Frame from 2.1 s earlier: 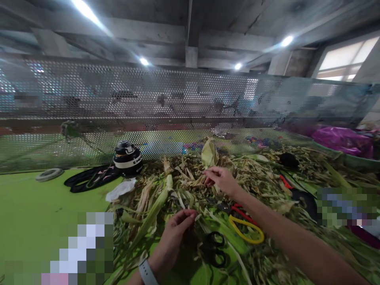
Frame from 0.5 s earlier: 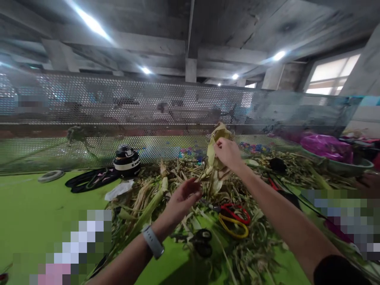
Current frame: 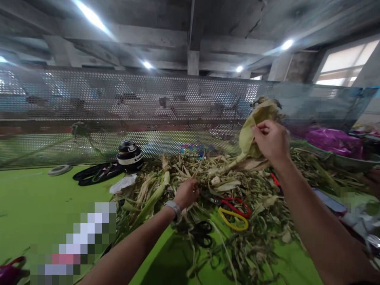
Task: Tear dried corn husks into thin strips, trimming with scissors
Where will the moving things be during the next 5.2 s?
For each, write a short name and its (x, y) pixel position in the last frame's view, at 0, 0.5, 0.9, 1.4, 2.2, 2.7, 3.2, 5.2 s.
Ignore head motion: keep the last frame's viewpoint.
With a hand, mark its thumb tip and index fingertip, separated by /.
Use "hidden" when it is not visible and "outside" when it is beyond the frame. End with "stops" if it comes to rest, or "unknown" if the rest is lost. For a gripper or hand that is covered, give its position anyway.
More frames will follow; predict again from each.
corn husk bundle with stalk: (253, 139) (254, 165) (249, 165) (250, 164) (254, 165) (253, 168) (231, 163) (216, 163)
left hand: (198, 192)/(201, 184) (198, 189)/(201, 181) (203, 188)/(206, 189) (201, 187)/(205, 188) (203, 191)/(207, 191) (198, 218)/(203, 218) (230, 198)/(228, 182) (210, 176)/(209, 178)
right hand: (252, 127)/(254, 132) (257, 153)/(259, 157) (253, 156)/(254, 159) (255, 157)/(257, 158) (257, 156)/(258, 158) (255, 161)/(258, 163) (221, 173)/(219, 178) (220, 149)/(219, 149)

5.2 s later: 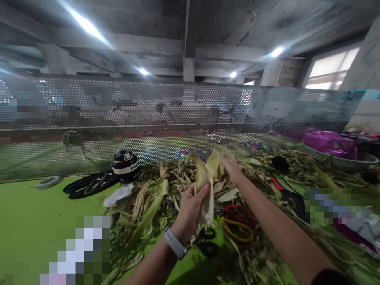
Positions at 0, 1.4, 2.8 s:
black-handled scissors: (205, 241) (221, 237) (211, 223)
pale corn husk leaf: (204, 188) (162, 193) (172, 203)
left hand: (212, 184)/(210, 186) (183, 190)/(180, 188) (196, 197)/(197, 200)
right hand: (220, 155)/(219, 154) (232, 240)/(225, 235) (202, 229)/(210, 227)

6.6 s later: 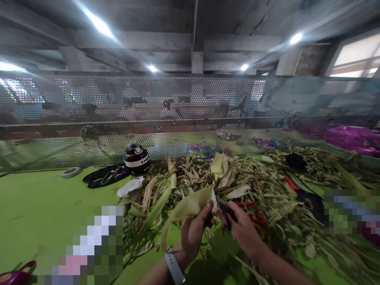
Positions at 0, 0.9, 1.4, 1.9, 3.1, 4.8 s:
black-handled scissors: (226, 214) (224, 258) stops
pale corn husk leaf: hidden (182, 194) (190, 198) (209, 207) (214, 221) (227, 207)

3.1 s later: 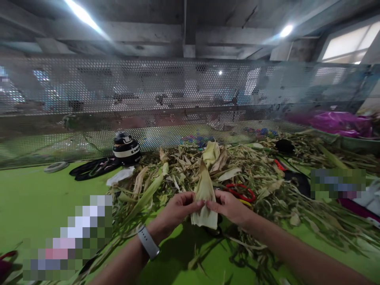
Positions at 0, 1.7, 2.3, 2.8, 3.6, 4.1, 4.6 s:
pale corn husk leaf: (204, 198) (217, 186) (207, 211) (207, 207) (210, 212) (205, 208) (206, 206)
right hand: (207, 203)/(200, 199) (213, 189)/(214, 191) (206, 216)/(209, 205) (207, 202)/(211, 204) (208, 204)/(209, 205) (207, 204)/(210, 206) (209, 201)/(209, 205)

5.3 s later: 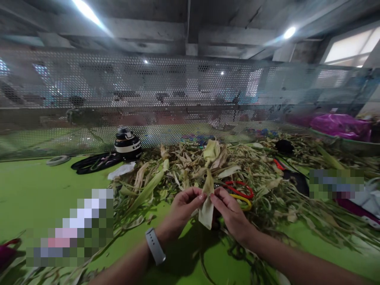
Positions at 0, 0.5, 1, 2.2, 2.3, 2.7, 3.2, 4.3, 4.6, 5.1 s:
pale corn husk leaf: (207, 201) (209, 196) (209, 195) (238, 177) (236, 175) (211, 190) (209, 194) (209, 201) (214, 193) (214, 193)
left hand: (208, 196)/(205, 200) (212, 202)/(207, 202) (211, 200)/(207, 207) unknown
right hand: (211, 194)/(211, 200) (213, 192)/(215, 199) (211, 194)/(215, 206) (234, 168)/(240, 176) (233, 167)/(239, 175) (213, 191)/(216, 200) (210, 194)/(213, 196) (208, 196)/(209, 192) (212, 190)/(215, 187) (213, 189)/(217, 185)

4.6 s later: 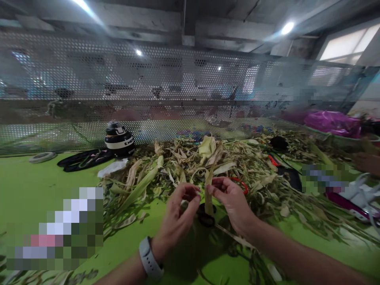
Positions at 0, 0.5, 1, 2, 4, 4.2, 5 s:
pale corn husk leaf: (209, 190) (208, 191) (214, 256) (209, 259) stops
tapered corn husk piece: (182, 177) (182, 177) (181, 194) (202, 187) (175, 188) (189, 187) (201, 186)
left hand: (204, 198)/(204, 195) (214, 212)/(213, 213) (180, 194)/(172, 203) (195, 190)/(192, 195) (180, 187)/(174, 193) (195, 192)/(187, 200) (205, 201)/(206, 205)
right hand: (207, 188)/(210, 184) (208, 186)/(212, 182) (205, 244)/(199, 236) (203, 190)/(209, 196) unknown

